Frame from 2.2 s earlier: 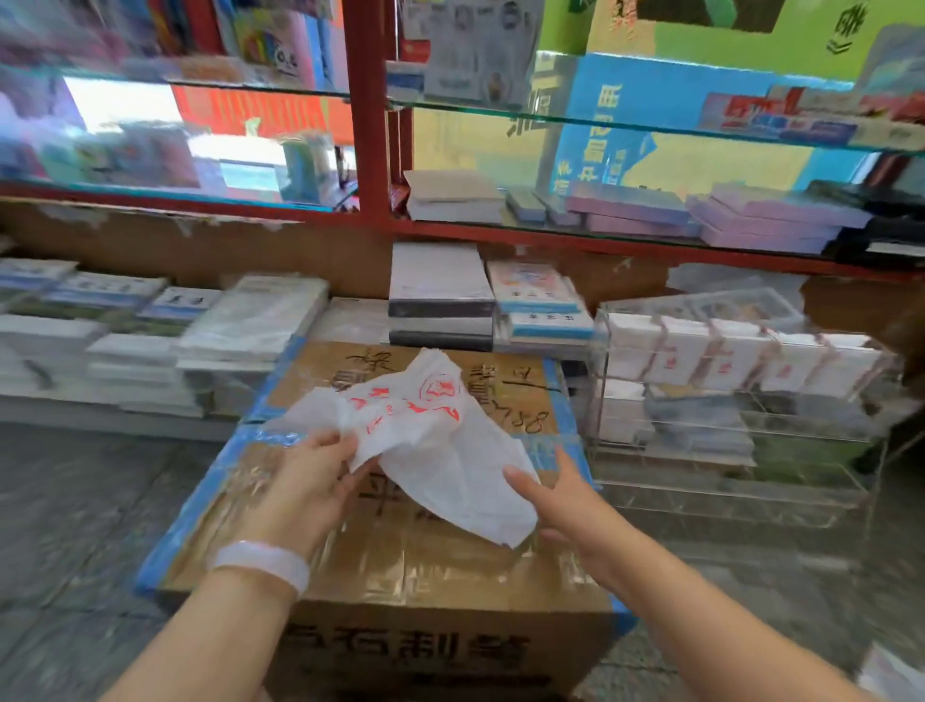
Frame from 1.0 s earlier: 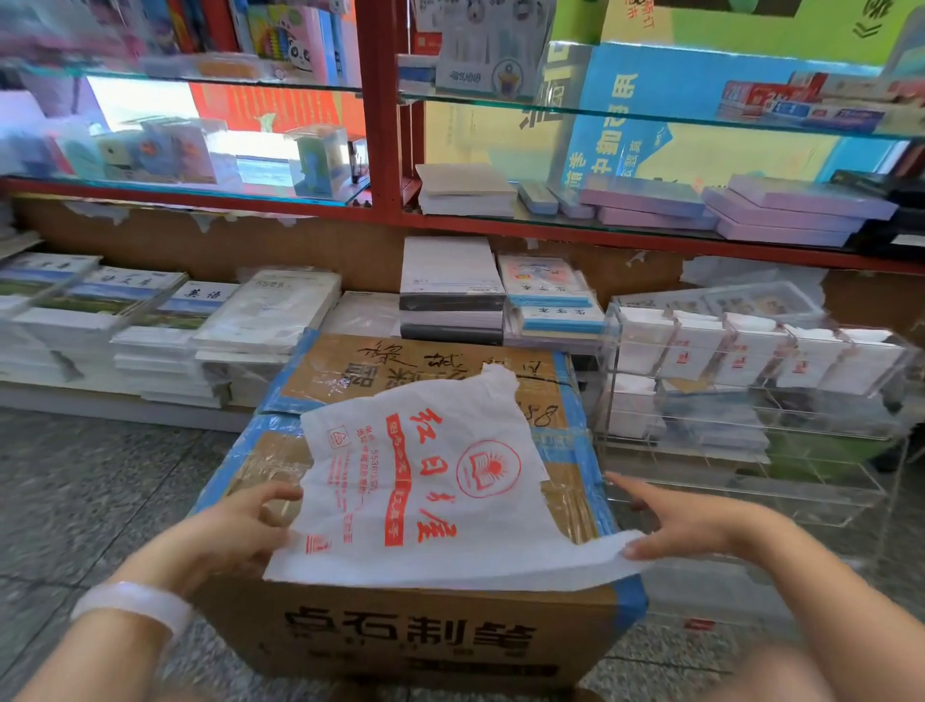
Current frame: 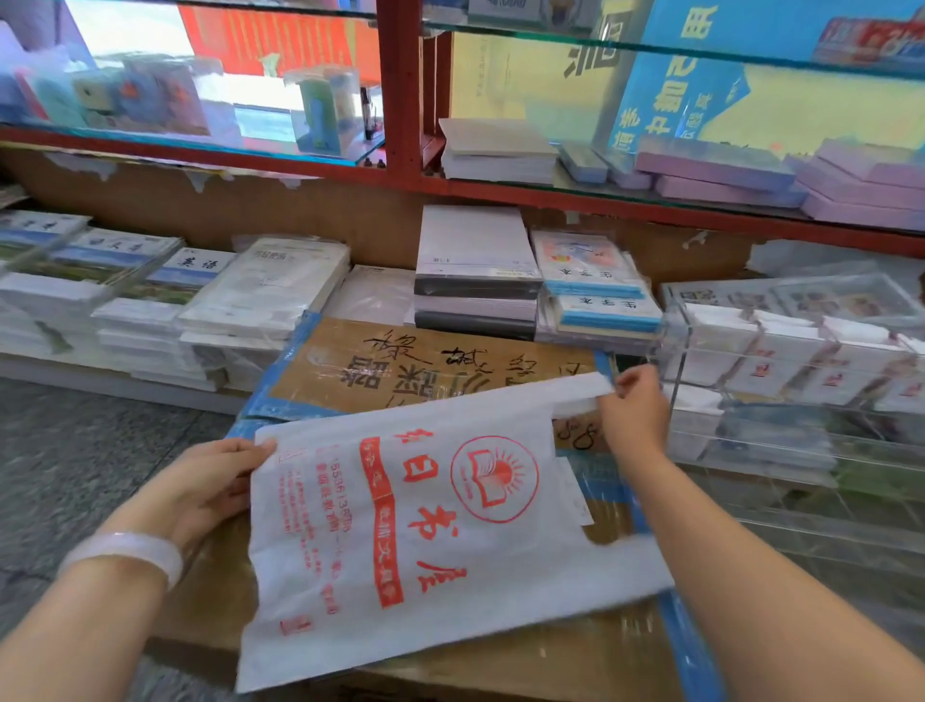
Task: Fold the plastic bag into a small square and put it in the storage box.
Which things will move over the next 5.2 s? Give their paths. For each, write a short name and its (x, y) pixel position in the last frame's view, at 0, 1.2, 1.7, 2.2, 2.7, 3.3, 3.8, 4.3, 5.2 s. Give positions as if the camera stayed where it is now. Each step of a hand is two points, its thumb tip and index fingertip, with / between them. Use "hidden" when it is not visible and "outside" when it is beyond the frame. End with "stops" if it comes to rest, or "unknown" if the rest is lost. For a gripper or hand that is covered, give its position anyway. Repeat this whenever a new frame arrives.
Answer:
white plastic bag with red print: (426, 521) (448, 557) (455, 540) (453, 534) (439, 575) (438, 523) (409, 503) (412, 509) (423, 506)
left hand: (281, 447)/(278, 459) (385, 459)/(368, 415) (396, 477)/(368, 405) (395, 601)/(372, 483) outside/(333, 562) (277, 525)/(288, 547) (275, 515)/(273, 502) (399, 473)/(391, 412) (323, 604)/(320, 530)
right hand: (600, 391)/(605, 382) (384, 473)/(381, 424) (600, 430)/(612, 400) (443, 588)/(440, 505) (596, 668)/(582, 539) (641, 506)/(648, 522) (436, 462)/(424, 420) (426, 522)/(404, 467) (541, 531)/(523, 495)

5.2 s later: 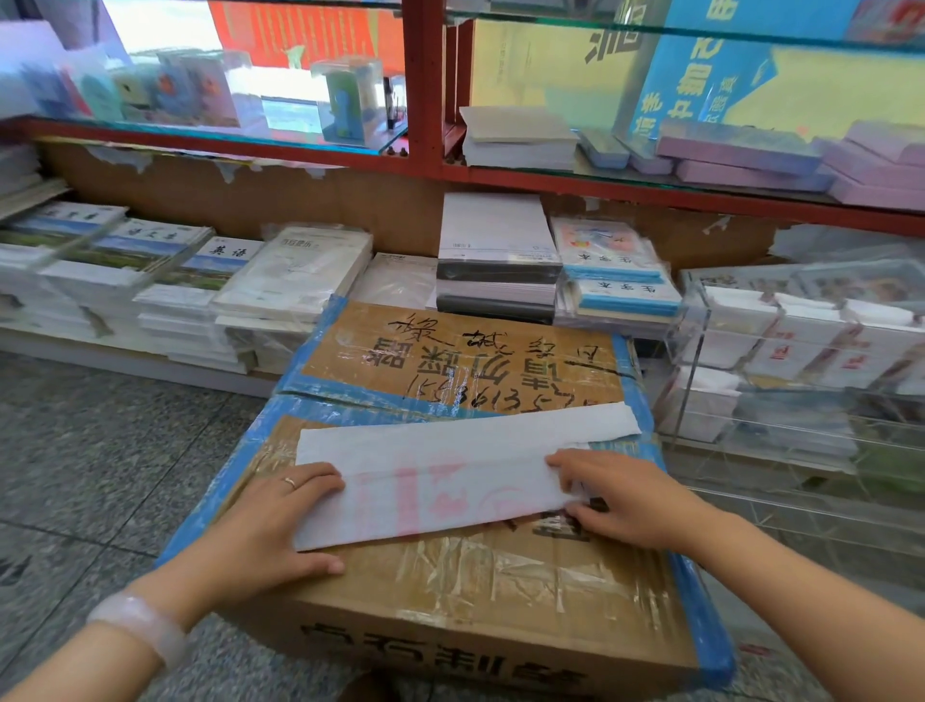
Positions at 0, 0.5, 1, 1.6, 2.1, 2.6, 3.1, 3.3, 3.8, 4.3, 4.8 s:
white plastic bag with red print: (448, 475) (445, 446) (452, 445) (468, 446) (474, 507) (491, 562) (522, 507) (536, 521) (548, 531) (503, 546) (515, 553)
left hand: (358, 558)/(352, 496) (308, 445)/(310, 447) (310, 453)/(301, 435) (367, 439)/(349, 403) (405, 541)/(392, 543) (484, 640)/(499, 526) (472, 518)/(465, 528) (479, 520)/(482, 532) (492, 523)/(487, 540) (437, 508)/(452, 515) (493, 577)/(481, 501)
right hand: (559, 501)/(542, 468) (544, 432)/(546, 416) (421, 479)/(400, 433) (508, 453)/(483, 408) (508, 626)/(473, 505) (515, 636)/(479, 578) (512, 543)/(491, 555) (545, 527)/(521, 534) (568, 533)/(542, 541) (498, 533)/(478, 476) (510, 580)/(474, 500)

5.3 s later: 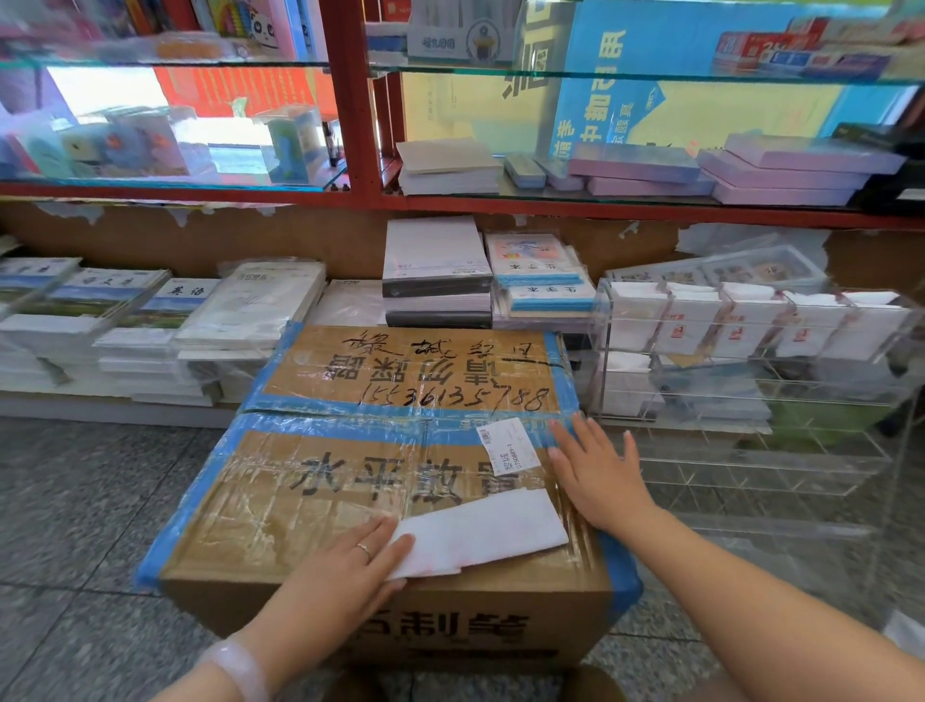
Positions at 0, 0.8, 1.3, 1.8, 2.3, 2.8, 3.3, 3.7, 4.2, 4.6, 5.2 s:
white plastic bag with red print: (474, 533) (430, 512) (433, 483) (441, 513) (444, 520) (447, 517) (438, 525) (435, 539) (432, 528) (455, 589) (524, 480)
left hand: (400, 557)/(403, 538) (383, 515)/(392, 506) (420, 532)/(423, 491) (402, 498)/(401, 524) (401, 500)/(400, 523) (408, 493)/(407, 515) (406, 496)/(404, 514) (454, 582)/(444, 511) (434, 622)/(449, 561) (409, 574)/(428, 613) (511, 464)/(525, 478)
right hand: (554, 440)/(554, 410) (457, 529)/(436, 504) (454, 491)/(441, 488) (453, 529)/(441, 518) (495, 482)/(488, 481) (482, 499)/(480, 488) (432, 499)/(419, 462) (429, 523)/(405, 483) (434, 484)/(426, 446) (432, 528)/(412, 517) (553, 509)/(521, 471)

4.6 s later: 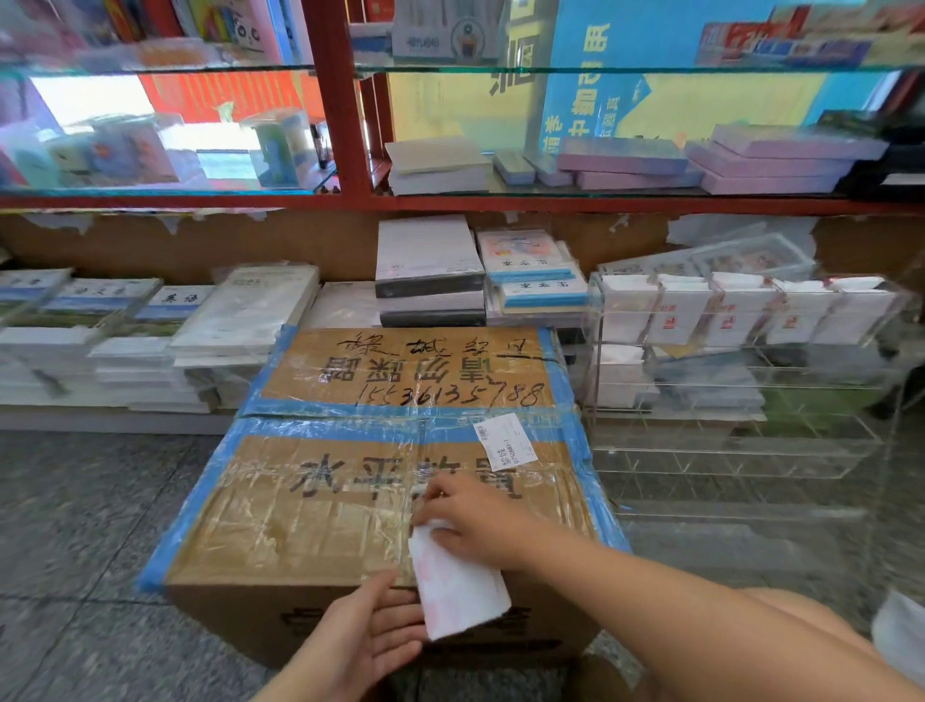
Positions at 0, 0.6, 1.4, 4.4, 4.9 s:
white plastic bag with red print: (457, 582) (516, 475) (696, 351) hidden (621, 374)
white plastic bag with red print: (902, 631) (902, 631) hidden hidden (492, 387)
left hand: (411, 569)/(431, 607) (508, 458)/(522, 471) (650, 360)/(645, 341) unknown
right hand: (432, 524)/(412, 513) (550, 500)/(518, 464) (707, 340)/(693, 338) unknown

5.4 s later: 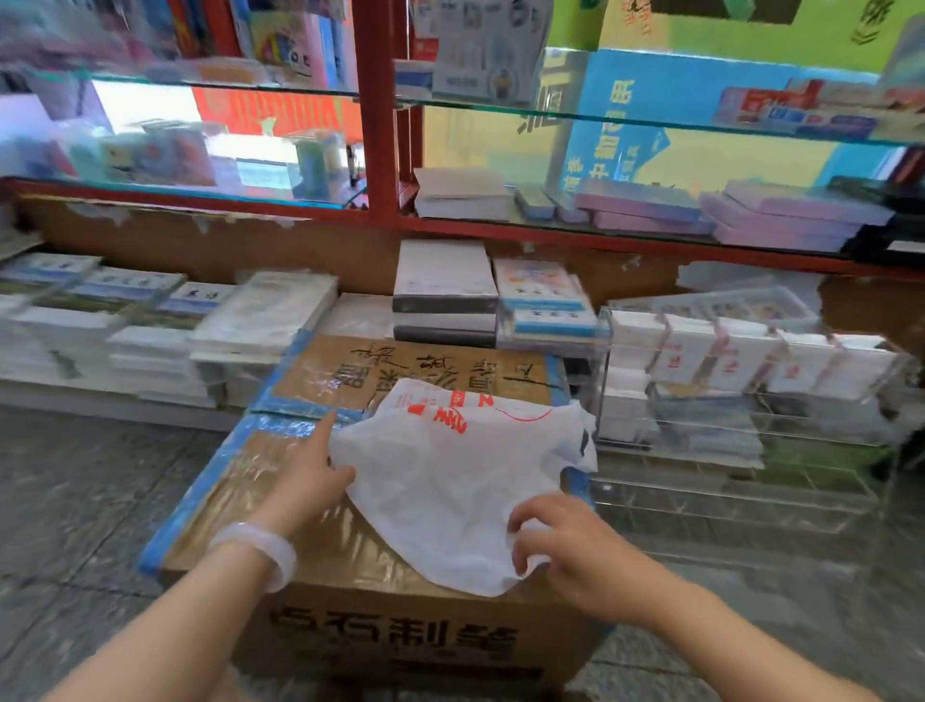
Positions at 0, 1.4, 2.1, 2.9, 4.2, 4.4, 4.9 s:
white plastic bag with red print: (460, 478) (433, 505) (439, 529) (435, 482) (423, 485) (419, 476) (417, 499)
left hand: (354, 467)/(334, 411) (303, 557)/(321, 516) (330, 442)/(325, 442) (303, 437)/(306, 435) (365, 431)/(351, 397) (395, 505)/(378, 452) (327, 614)/(344, 511)
right hand: (548, 555)/(527, 558) (611, 543)/(606, 487) (531, 404)/(534, 408) (332, 607)/(310, 557) (492, 404)/(495, 374) (401, 499)/(399, 454) (555, 496)/(556, 469)

